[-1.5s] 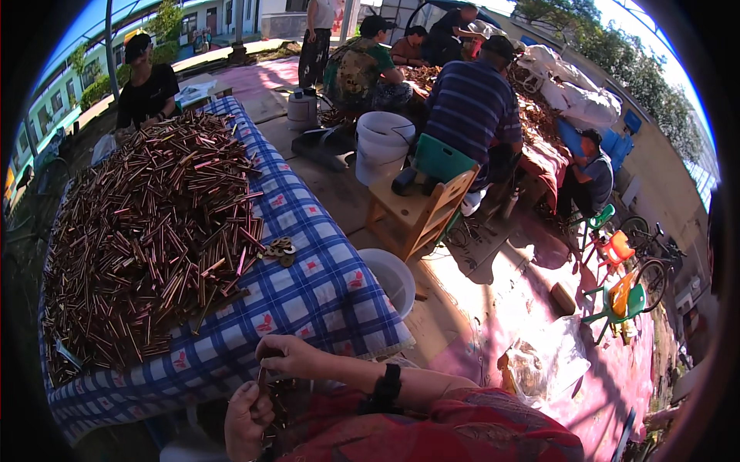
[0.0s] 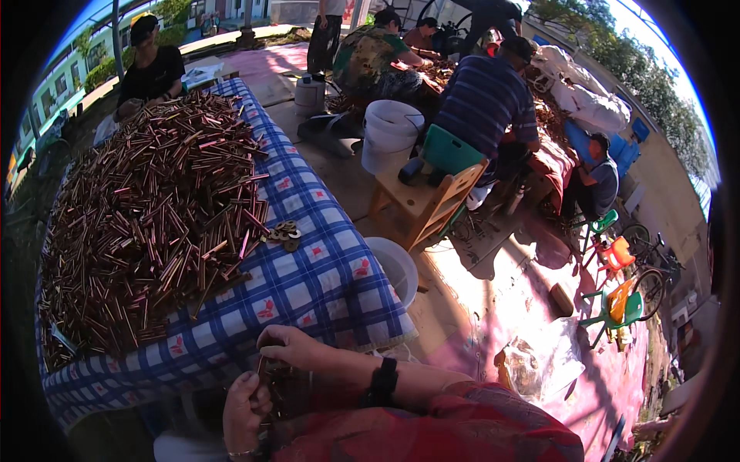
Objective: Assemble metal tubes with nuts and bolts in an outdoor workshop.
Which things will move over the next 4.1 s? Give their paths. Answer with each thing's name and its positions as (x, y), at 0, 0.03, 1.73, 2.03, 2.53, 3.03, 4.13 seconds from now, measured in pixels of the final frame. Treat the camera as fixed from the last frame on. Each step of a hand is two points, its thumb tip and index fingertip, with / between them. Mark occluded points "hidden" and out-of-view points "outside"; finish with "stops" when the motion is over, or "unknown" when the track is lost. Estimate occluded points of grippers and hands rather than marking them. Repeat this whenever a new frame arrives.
right hand: (261, 355)/(258, 349) (260, 355)/(256, 349) (258, 347)/(255, 345) (258, 349)/(254, 347) (253, 342)/(259, 347) (254, 349)/(257, 350) (250, 352)/(254, 356)

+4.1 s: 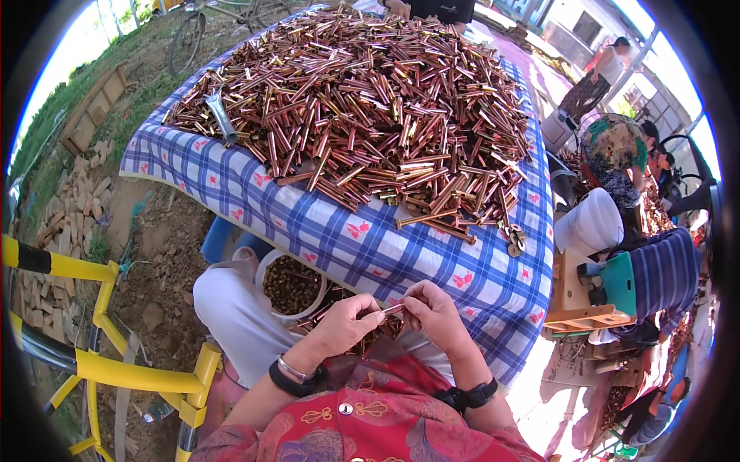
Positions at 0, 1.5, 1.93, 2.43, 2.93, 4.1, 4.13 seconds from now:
left hand: (381, 315)/(377, 318) (381, 311)/(376, 317) (372, 326)/(366, 327) (362, 327)/(361, 319) (312, 200)/(311, 188) (290, 175)/(289, 161) (291, 175)/(290, 160)
right hand: (407, 293)/(405, 298) (402, 288)/(401, 300) (401, 305)/(400, 307) (447, 258)/(440, 259) (456, 131)/(454, 133) (395, 45)/(417, 50) (389, 44)/(411, 49)

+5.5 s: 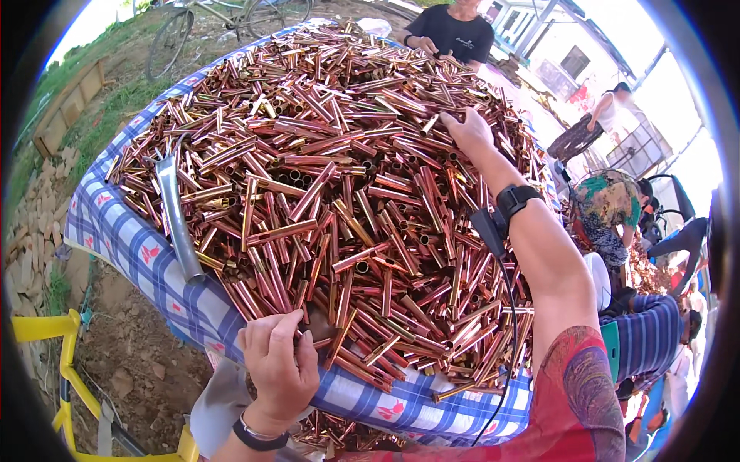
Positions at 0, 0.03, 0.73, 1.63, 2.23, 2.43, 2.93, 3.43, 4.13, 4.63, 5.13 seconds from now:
right hand: (437, 111)/(462, 110) (434, 113)/(457, 109) (298, 127)/(319, 116) (435, 114)/(452, 90) (412, 104)/(419, 86) (395, 108)/(401, 90) (351, 104)/(359, 88) (395, 69)/(398, 66) (325, 97)/(323, 100) (442, 142)/(443, 144) (468, 172)/(462, 159)

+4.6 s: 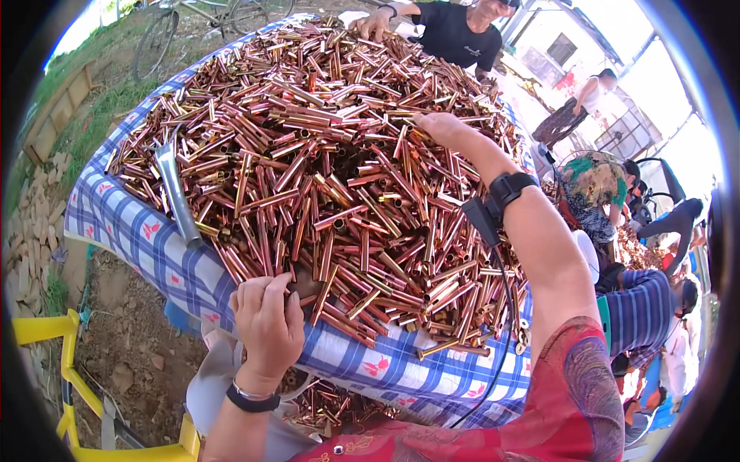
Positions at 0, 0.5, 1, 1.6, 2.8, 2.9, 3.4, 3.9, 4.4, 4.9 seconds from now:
long brass-colored bolt: hidden hidden hidden hidden hidden hidden hidden hidden (419, 223) (461, 290)
left hand: (292, 298)/(288, 277) (290, 288)/(290, 270) (282, 291)/(281, 272) (286, 295)/(282, 277) (289, 282)/(290, 266) (288, 283)/(288, 267) (385, 315)/(391, 300) (437, 276)/(437, 268) (426, 258)/(417, 249) (455, 309)/(451, 304)
right hand: (416, 123)/(418, 125) (436, 146)/(432, 135) (471, 161)/(479, 147) (447, 137)/(466, 127) (441, 129)/(438, 126) (459, 142)/(453, 141) (484, 331)/(486, 329) (493, 326)/(492, 325) (491, 331)/(492, 328) (466, 352)/(473, 344)

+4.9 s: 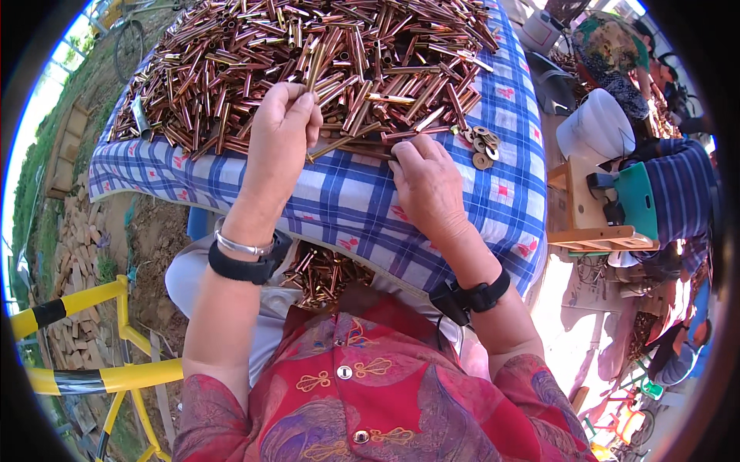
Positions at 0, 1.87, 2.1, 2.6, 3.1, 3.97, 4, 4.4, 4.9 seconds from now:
long brass-colored bolt: (312, 76) (351, 220) (361, 220) (367, 220) (360, 225) (356, 217) (356, 214) (358, 210) (350, 214)
flat metal washer: hidden hidden hidden hidden (484, 162) (451, 159) (441, 159) (377, 184) (348, 222)
left hand: (311, 95)/(315, 96) (350, 236)/(358, 237) (359, 238)/(366, 239) (361, 240)/(370, 240) (359, 241)/(367, 240) (351, 233)/(361, 235) (351, 232)/(362, 234) (350, 232)/(363, 232) (341, 224)/(355, 226)
right hand: (396, 167)/(398, 154) (436, 149)/(437, 138) (475, 158)/(479, 145) (482, 157)/(487, 148) (494, 163)/(492, 160) (458, 158)/(457, 156) (451, 159)/(449, 157) (386, 184)/(384, 179) (365, 225)/(358, 220)

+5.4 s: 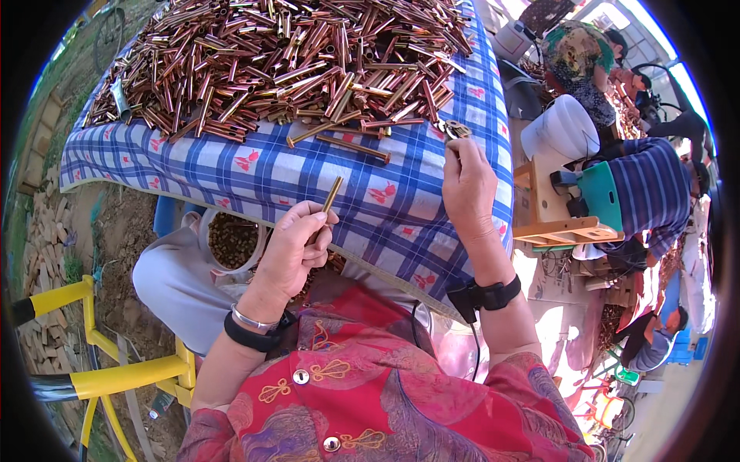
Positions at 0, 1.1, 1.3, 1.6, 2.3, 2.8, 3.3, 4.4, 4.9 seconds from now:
long brass-colored bolt: (328, 202) (333, 203) (336, 202) (334, 204) (324, 206) (333, 206) (331, 204) (348, 215) (344, 215)
left hand: (323, 214)/(332, 218) (334, 225)/(339, 224) (336, 221)/(338, 223) (337, 220)/(337, 223) (327, 221)/(327, 227) (335, 223)/(334, 229) (333, 221)/(337, 224) (345, 236)/(351, 236) (336, 223)/(355, 226)
right hand: (446, 154)/(450, 150) (408, 130)/(408, 114) (407, 131)/(408, 117) (406, 129)/(409, 118) (405, 132)/(406, 128) (395, 135)/(401, 127) (396, 134)/(400, 124) (453, 134)/(458, 132) (450, 133)/(452, 130)

